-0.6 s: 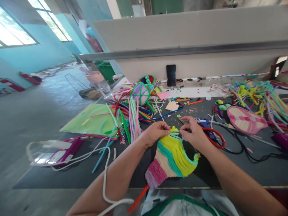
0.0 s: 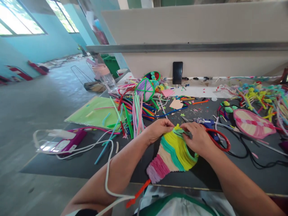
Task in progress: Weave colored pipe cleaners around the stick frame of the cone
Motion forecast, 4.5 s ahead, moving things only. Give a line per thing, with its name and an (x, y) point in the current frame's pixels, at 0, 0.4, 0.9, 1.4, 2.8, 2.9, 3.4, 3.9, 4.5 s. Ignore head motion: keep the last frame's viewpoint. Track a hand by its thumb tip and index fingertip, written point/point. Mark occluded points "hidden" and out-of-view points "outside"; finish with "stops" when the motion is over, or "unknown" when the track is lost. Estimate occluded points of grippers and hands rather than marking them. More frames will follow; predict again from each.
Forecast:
multicolored woven pipe cleaner cone with orange handle: (170, 155) (173, 159) (172, 159) (173, 163) (176, 135) (177, 136) (180, 138) (180, 137) (179, 140)
left hand: (177, 130)/(174, 128) (179, 134)/(176, 131) (179, 135)/(175, 132) (179, 137)/(176, 134) (163, 109)/(164, 110) (164, 110)/(165, 111) (166, 115)/(167, 112) (166, 114)/(164, 112) (167, 115)/(164, 113)
right hand: (185, 134)/(181, 129) (184, 132)/(182, 134) (184, 137)/(180, 135) (182, 132)/(183, 134) (191, 122)/(184, 114) (192, 122)/(185, 114) (193, 123)/(184, 116) (193, 123)/(185, 116) (190, 125)/(183, 119)

